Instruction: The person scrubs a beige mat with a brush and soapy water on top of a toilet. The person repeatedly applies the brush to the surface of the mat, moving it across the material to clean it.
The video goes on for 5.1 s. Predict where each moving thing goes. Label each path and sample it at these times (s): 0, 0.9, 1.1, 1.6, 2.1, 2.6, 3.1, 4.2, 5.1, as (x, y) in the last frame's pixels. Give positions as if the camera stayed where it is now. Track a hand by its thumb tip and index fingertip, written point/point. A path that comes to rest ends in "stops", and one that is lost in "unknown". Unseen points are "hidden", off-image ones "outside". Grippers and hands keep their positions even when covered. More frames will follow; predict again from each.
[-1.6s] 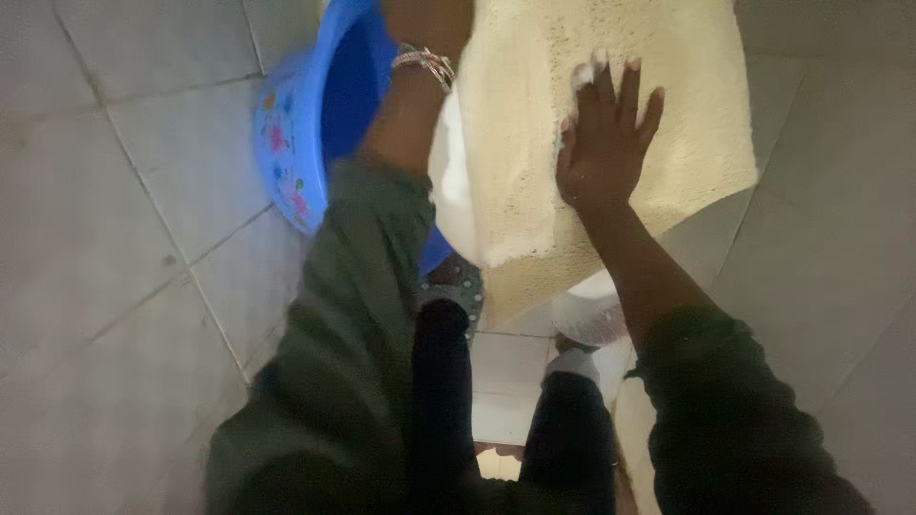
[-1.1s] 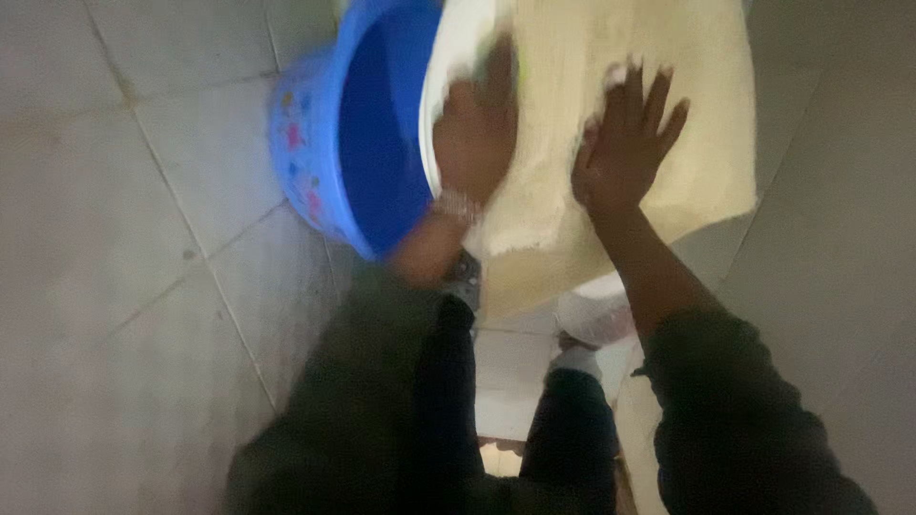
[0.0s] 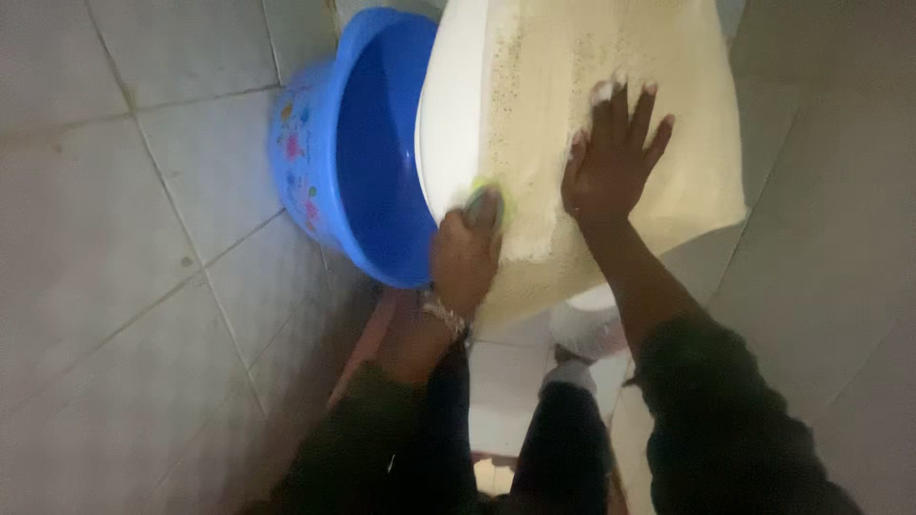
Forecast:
beige mat: (604, 136) (609, 114) (611, 121) (604, 123) (599, 128) (606, 120) (606, 121) (606, 119) (610, 217)
grey scrub brush with yellow-green bristles: (482, 222) (492, 178) (494, 168) (501, 138) (508, 106) (502, 201) outside (506, 203) (484, 254)
left hand: (501, 222)/(493, 173) (522, 65)/(499, 45) (511, 173)/(503, 136) (524, 10)/outside (514, 115)/(515, 74) (517, 214)/(526, 171) outside (522, 226)/(532, 182) (497, 247)/(427, 215)
right hand: (582, 128)/(605, 85) (591, 111)/(613, 78) (588, 109)/(613, 70) (590, 111)/(619, 66) (585, 115)/(612, 70) (582, 112)/(603, 70) (580, 116)/(605, 75) (577, 117)/(594, 72) unknown

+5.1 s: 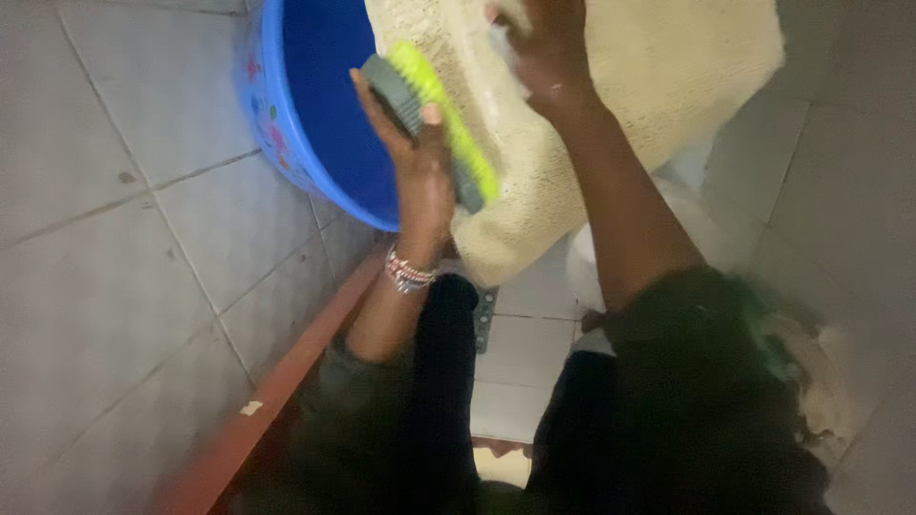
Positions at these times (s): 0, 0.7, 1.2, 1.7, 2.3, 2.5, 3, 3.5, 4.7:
beige mat: (594, 79) (594, 143) (586, 153) (582, 110) (577, 40) (567, 1) (519, 8) (544, 12) (541, 13)
grey scrub brush with yellow-green bristles: (429, 129) (678, 273) (661, 232) (621, 224) (510, 47) (499, 90) outside outside outside
left hand: (440, 110)/(359, 73) (546, 138)/(536, 97) (542, 115)/(523, 86) unknown

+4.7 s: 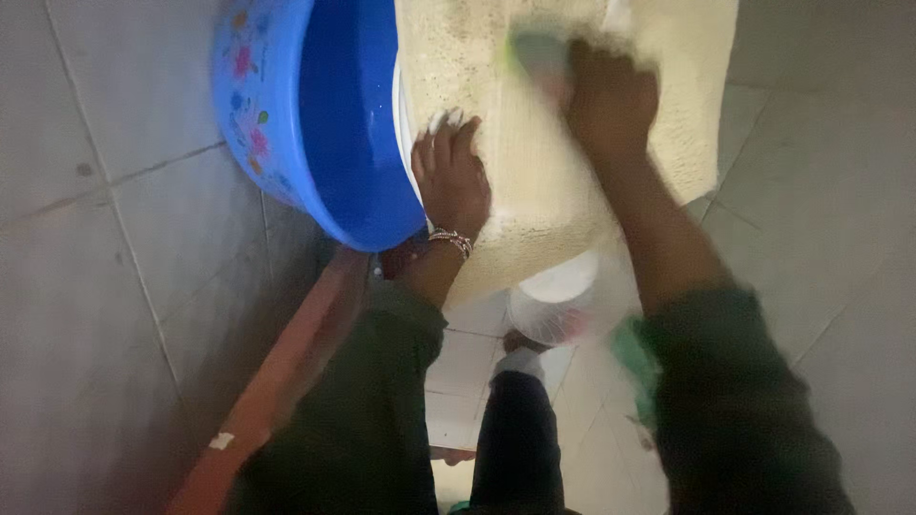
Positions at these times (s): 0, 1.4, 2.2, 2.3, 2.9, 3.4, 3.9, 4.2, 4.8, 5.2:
beige mat: (547, 122) (552, 110) (563, 88) (561, 92) (562, 99) (555, 110) (549, 126) (557, 130) (514, 132) (512, 114)
grey scrub brush with yellow-green bristles: (551, 60) hidden (540, 208) (544, 229) (568, 219) (555, 174) (740, 142) (739, 158) (635, 170) (595, 159)
left hand: (474, 156)/(472, 117) (473, 140)/(472, 104) (473, 158)/(474, 115) (474, 159)/(476, 118) (478, 154)/(476, 114) (485, 151)/(482, 121) (484, 143)/(480, 112) (482, 141)/(478, 111) (502, 98)/(485, 51) (485, 88)/(465, 32)
right hand: (540, 110)/(572, 64) (556, 63)/(593, 10) (530, 213)/(558, 165) (536, 230)/(560, 185) (557, 230)/(588, 179) (543, 191)/(584, 147) (729, 160)/(728, 139) (755, 159)/(748, 138) (659, 166)/(646, 155) (572, 174)/(618, 152)

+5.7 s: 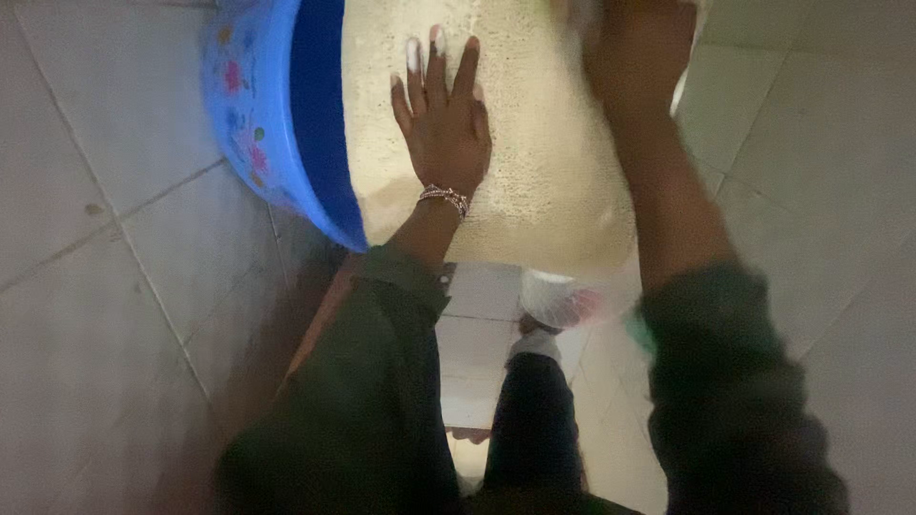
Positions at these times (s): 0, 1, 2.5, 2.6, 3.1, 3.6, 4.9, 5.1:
beige mat: (501, 107) (502, 119) (504, 145) (505, 116) (519, 142) (526, 158) (559, 172) (553, 182)
grey scrub brush with yellow-green bristles: (584, 17) (572, 90) (551, 95) (543, 198) (615, 292) (582, 291) (585, 247) (593, 246)
left hand: (475, 95)/(470, 43) (475, 104)/(479, 54) (491, 96)/(476, 58) (490, 93)/(477, 51) (503, 111)/(495, 70) (518, 134)/(513, 87) (585, 185)/(587, 139) (576, 184)/(580, 142)
right hand: (555, 107)/(591, 49) (583, 123)/(595, 103) (558, 146)/(596, 99) (533, 221)/(569, 172) (607, 291)/(609, 280) (569, 292)/(587, 271) (573, 252)/(593, 244) (574, 232)/(597, 222)

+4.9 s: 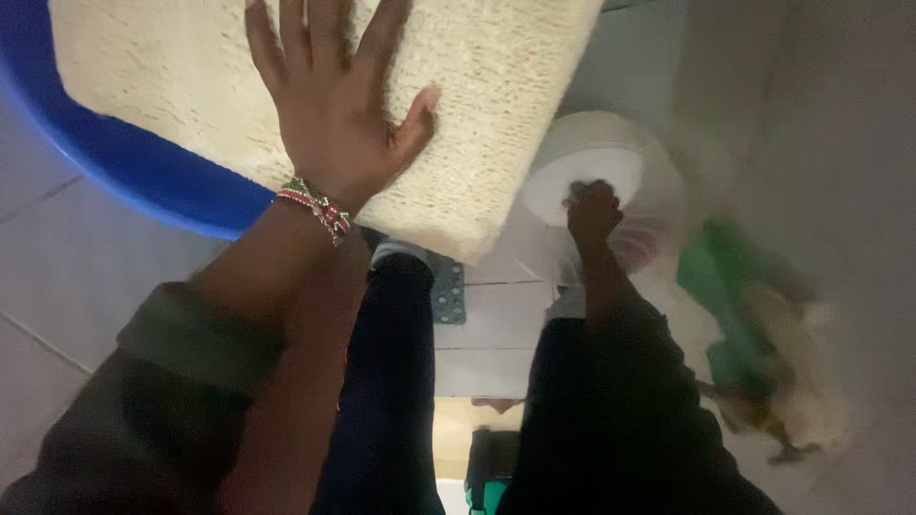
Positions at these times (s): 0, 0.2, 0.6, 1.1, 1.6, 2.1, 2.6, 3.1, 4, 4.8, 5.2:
beige mat: (358, 72) (367, 95) (294, 84) (127, 44) (139, 32) outside outside outside outside outside outside
grey scrub brush with yellow-green bristles: (584, 193) (589, 193) (600, 192) (426, 138) outside (358, 32) (425, 132) (407, 96) outside (298, 93) (321, 41)
left hand: (429, 92)/outside (422, 94)/(396, 0) (386, 93)/outside (236, 84)/outside (226, 73)/outside (195, 69)/outside (160, 47)/outside (157, 33)/outside (166, 16)/outside outside outside
right hand: (564, 202)/(596, 187) (564, 173)/(598, 155) (580, 219)/(609, 223) (421, 228)/(475, 160) outside (346, 85)/(403, 85) (391, 180)/(462, 122) (406, 20)/outside outside (291, 121)/(284, 40) (298, 93)/(393, 24)

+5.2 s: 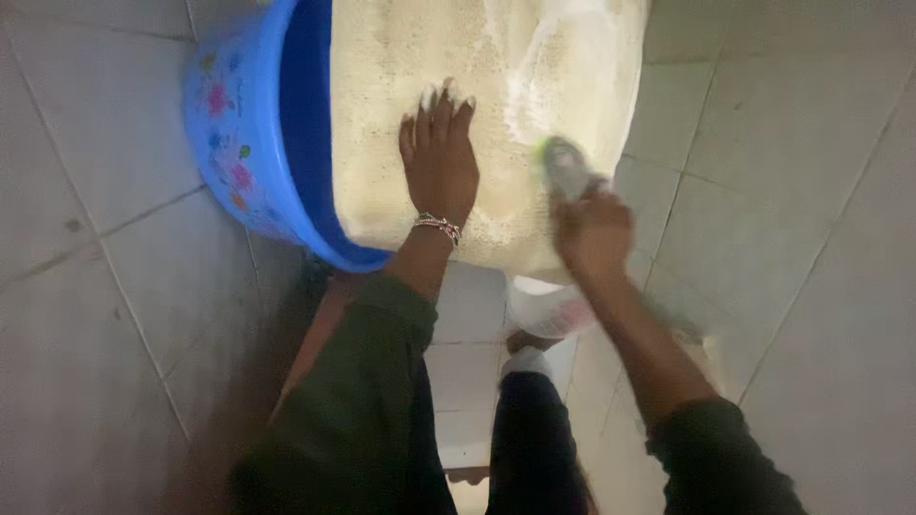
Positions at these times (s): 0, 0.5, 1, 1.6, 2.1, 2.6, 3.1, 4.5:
beige mat: (487, 107) (485, 114) (487, 118) (508, 130) (507, 126) (503, 129) (504, 124) (497, 119)
grey scrub brush with yellow-green bristles: (570, 175) (591, 112) (583, 82) (590, 217) outside (514, 52) (588, 64) (536, 176)
left hand: (463, 134)/(470, 101) (463, 136)/(465, 101) (467, 143)/(465, 104) (504, 161)/(491, 127) (508, 159)/(495, 112) (503, 161)/(488, 121) (489, 159)/(479, 123) (477, 152)/(464, 108)
right hand: (557, 193)/(602, 173) (574, 136)/(597, 116) (561, 112)/(579, 106) (567, 248)/(600, 229) outside (544, 27)/outside (570, 101)/(610, 81) (536, 193)/(568, 162)

